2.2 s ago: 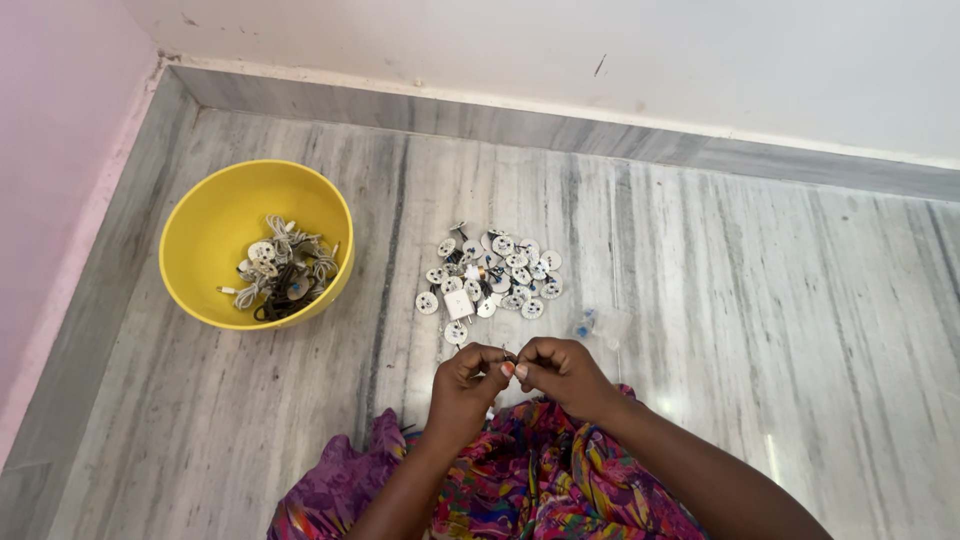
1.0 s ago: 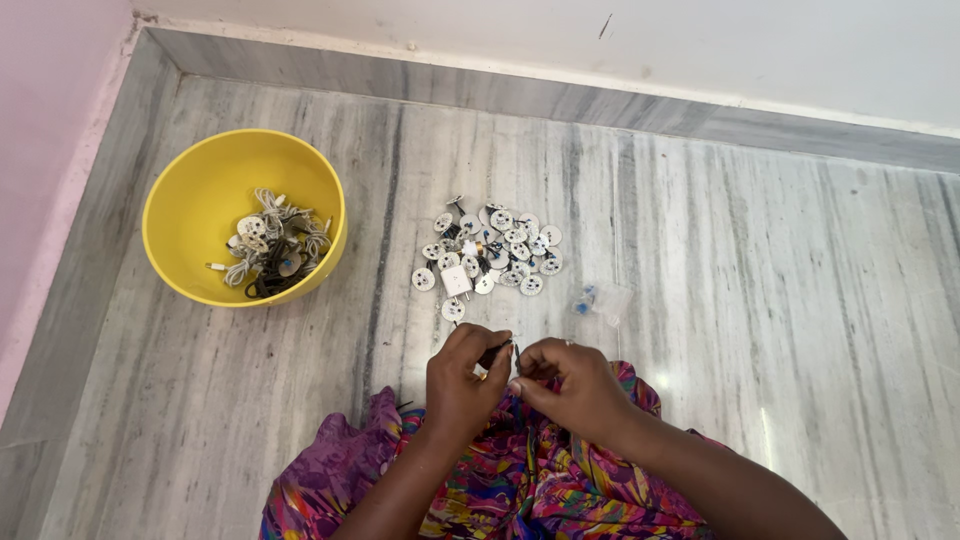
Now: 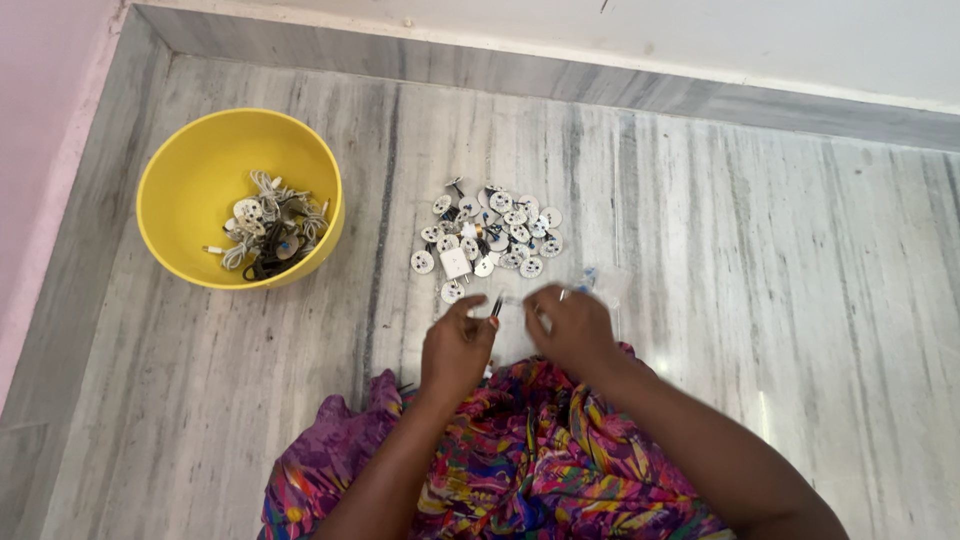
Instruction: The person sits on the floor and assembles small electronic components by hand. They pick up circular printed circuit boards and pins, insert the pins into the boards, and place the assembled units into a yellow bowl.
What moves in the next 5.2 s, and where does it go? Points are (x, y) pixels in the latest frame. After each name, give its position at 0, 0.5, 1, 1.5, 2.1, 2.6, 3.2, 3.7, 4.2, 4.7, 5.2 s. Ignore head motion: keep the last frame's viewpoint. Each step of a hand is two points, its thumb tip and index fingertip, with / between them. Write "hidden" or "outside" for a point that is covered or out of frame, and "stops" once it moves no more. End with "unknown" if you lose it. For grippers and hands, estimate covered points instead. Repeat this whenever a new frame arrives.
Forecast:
black L-shaped wire pin: (537, 331) (514, 329) stops
thin metal tool: (497, 307) hidden hidden hidden (472, 305) hidden hidden (485, 307) (483, 323) (483, 310) (469, 296)
round circuit board with blue component: (531, 267) (531, 267) (514, 284) (493, 303) (511, 318) (509, 304) (504, 311) (507, 311) (510, 317) stops
left hand: (494, 319)/(482, 299) (478, 305)/(452, 270) (491, 313)/(466, 279) (497, 322)/(489, 287) (485, 301)/(479, 287) (496, 300)/(481, 284) (497, 303)/(501, 298) (502, 304)/(508, 299) stops
right hand: (529, 306)/(533, 305) (546, 280)/(537, 254) (534, 300)/(523, 270) (506, 301)/(501, 287) (520, 318)/(516, 307) (515, 307)/(516, 299) (517, 336)/(519, 326) (515, 323)/(518, 309) (529, 307)/(528, 302) (529, 316)/(524, 293) (527, 309)/(527, 301)

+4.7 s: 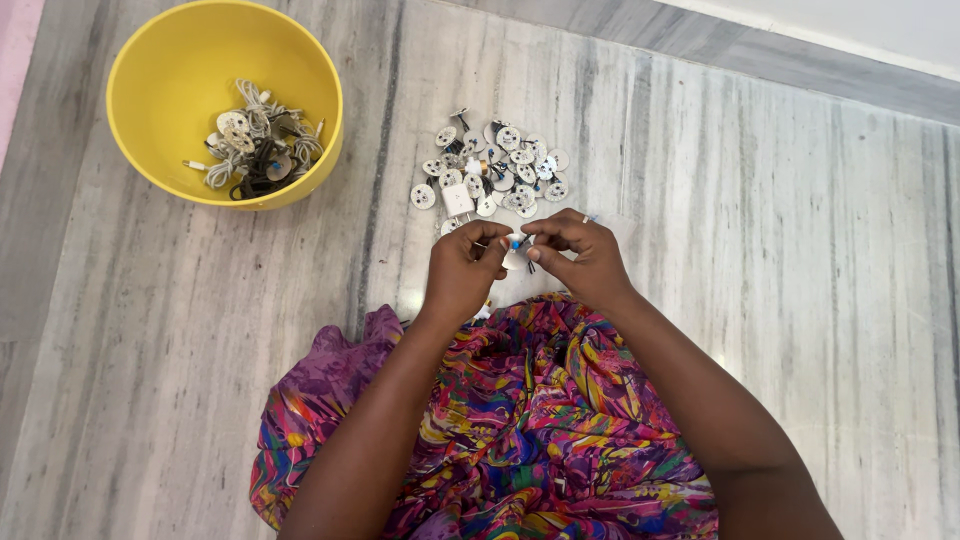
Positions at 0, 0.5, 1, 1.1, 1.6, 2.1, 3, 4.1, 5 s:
black L-shaped wire pin: (531, 266) (531, 266) (531, 266) (531, 266) (531, 266) (531, 266) (580, 315) hidden hidden
thin metal tool: (482, 246) (469, 230) (455, 214) (455, 214) (459, 213) (460, 219) (448, 232) hidden hidden
round circuit board with blue component: (516, 251) (518, 252) (558, 209) (552, 221) (557, 228) stops
round white circuit board with black pin: hidden hidden (525, 202) (525, 202) (525, 202) (520, 198) (498, 221) stops
white component with yellow tip: (483, 310) (483, 310) (483, 310) (483, 310) (483, 310) (483, 310) (483, 310) (483, 310) (494, 272)
left hand: (505, 242)/(508, 235) (509, 243)/(513, 239) (477, 214)/(466, 190) (477, 215)/(465, 191) (482, 216)/(469, 190) (484, 223)/(468, 196) (468, 231)/(447, 212) (537, 339)/(500, 333) (492, 276)/(477, 259)
right hand: (531, 254)/(526, 231) (529, 247)/(529, 239) (560, 204)/(562, 199) (554, 218)/(557, 215) (554, 208)/(550, 190) (513, 229)/(507, 212) (556, 252)/(557, 243) (521, 233)/(537, 233) (522, 212)/(523, 209)

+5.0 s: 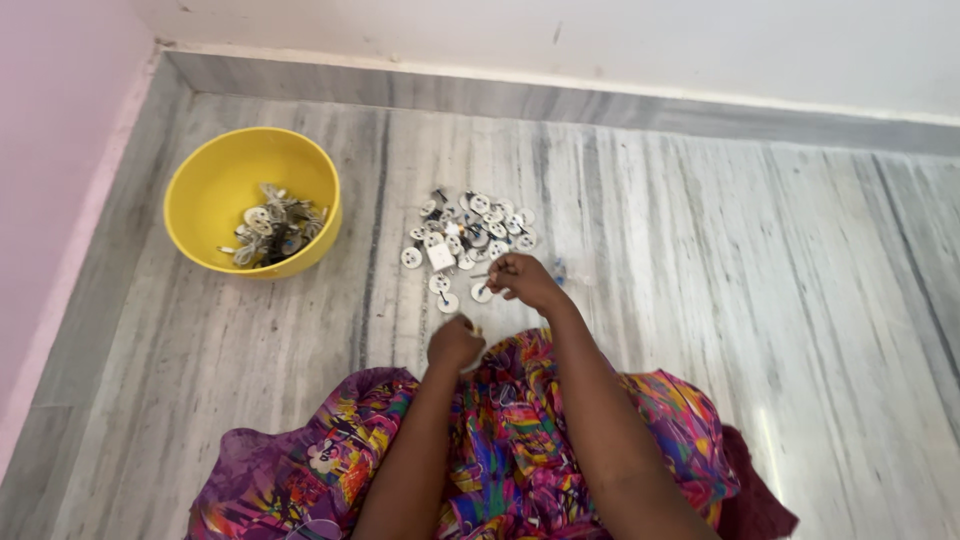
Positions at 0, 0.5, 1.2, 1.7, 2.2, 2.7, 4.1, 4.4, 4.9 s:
round circuit board with blue component: (515, 282) (515, 282) (515, 282) (515, 282) (515, 282) (515, 282) hidden (504, 301) (507, 314)
white component with yellow tip: (475, 332) (464, 314) (452, 288) (452, 288) (444, 283) (444, 286) hidden hidden hidden
left hand: (480, 338)/(467, 325) (475, 322)/(467, 304) (444, 285)/(449, 282) (444, 282)/(449, 292) (443, 284)/(444, 282) (445, 287)/(442, 285) (460, 307)/(450, 305) (463, 306)/(453, 304) (466, 304)/(457, 301)
right hand: (489, 275)/(491, 273) (508, 258)/(506, 254) (482, 288)/(485, 281) (456, 295)/(455, 280) (454, 291)/(460, 280) (457, 292)/(462, 289) (506, 281)/(490, 253) (515, 261)/(515, 257) (506, 319)/(515, 295)

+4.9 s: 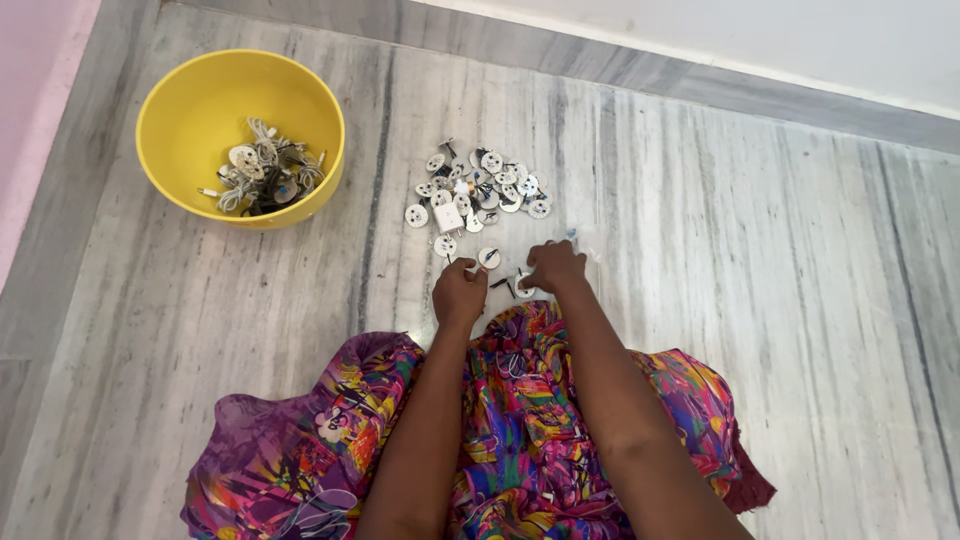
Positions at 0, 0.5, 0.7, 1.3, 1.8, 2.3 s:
round circuit board with blue component: (523, 285) (522, 268) (522, 268) (524, 266) (539, 267) (555, 268)
left hand: (484, 270)/(473, 265) (491, 263)/(483, 266) (478, 252)/(481, 257) (469, 255)/(477, 252) (463, 257)/(476, 252) (475, 259)/(478, 246)
right hand: (521, 290)/(532, 266) (507, 255)/(523, 249) (482, 270)/(487, 263) (523, 280)/(527, 249) (519, 253)/(530, 244) (485, 253)/(482, 258)

